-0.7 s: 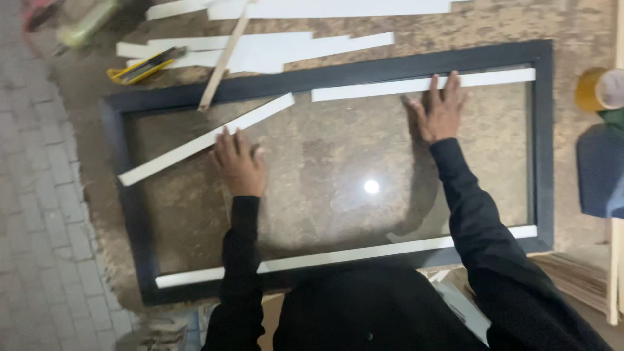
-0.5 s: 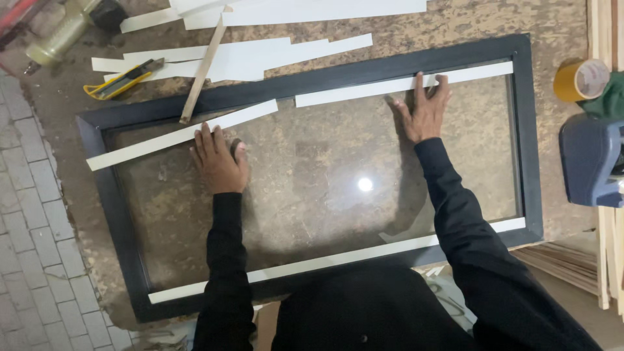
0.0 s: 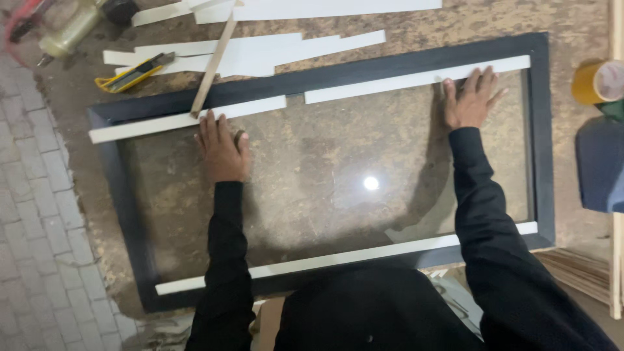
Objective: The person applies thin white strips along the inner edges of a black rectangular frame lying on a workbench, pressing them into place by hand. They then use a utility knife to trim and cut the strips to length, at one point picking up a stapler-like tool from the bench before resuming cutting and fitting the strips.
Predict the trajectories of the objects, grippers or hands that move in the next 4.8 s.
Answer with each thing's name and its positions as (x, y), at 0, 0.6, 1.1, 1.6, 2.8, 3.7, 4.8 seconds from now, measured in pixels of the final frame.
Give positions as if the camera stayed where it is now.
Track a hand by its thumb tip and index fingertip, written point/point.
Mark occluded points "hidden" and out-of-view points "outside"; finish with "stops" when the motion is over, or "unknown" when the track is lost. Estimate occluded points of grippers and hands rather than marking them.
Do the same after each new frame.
shorter thin white strip: (188, 119) (208, 112) (215, 110) (206, 112) stops
longer thin white strip: (417, 79) (426, 77) (427, 76) (395, 83) (409, 81) (407, 81) (416, 80)
left hand: (246, 136)/(223, 115) (267, 130)/(240, 107) (268, 130)/(245, 107) (268, 127)/(242, 104) (270, 130)/(244, 106) (240, 131)/(208, 112) (167, 131)/(123, 121)
right hand: (446, 80)/(479, 67) (439, 82)/(480, 65) (443, 83)/(483, 63) (311, 148)/(311, 110) (309, 141)/(315, 103) (305, 141)/(310, 100) (456, 76)/(496, 61)

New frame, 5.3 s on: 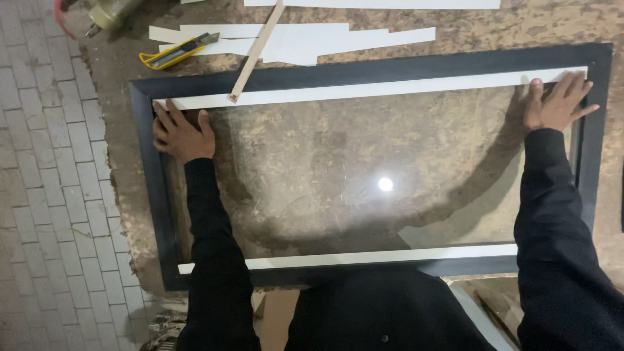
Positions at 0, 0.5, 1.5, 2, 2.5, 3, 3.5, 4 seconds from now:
shorter thin white strip: (253, 98) (249, 99) (248, 101) (246, 106) (245, 111) (247, 112) (256, 105) (256, 105)
longer thin white strip: (468, 84) (463, 84) (436, 79) (428, 84) (428, 91) (429, 95) (425, 127) (434, 136)
left hand: (203, 111)/(167, 101) (293, 128)/(294, 121) (329, 104)/(331, 94) (332, 108)/(333, 98) (332, 110)/(334, 99) (328, 106)/(332, 97) (291, 87)/(291, 71) unknown
right hand: (534, 75)/(572, 65) (357, 130)/(369, 99) (347, 135)/(355, 101) (349, 145)/(360, 111) (351, 151)/(359, 117) (354, 148)/(358, 120) (360, 166)/(350, 146) (357, 162)/(355, 152)

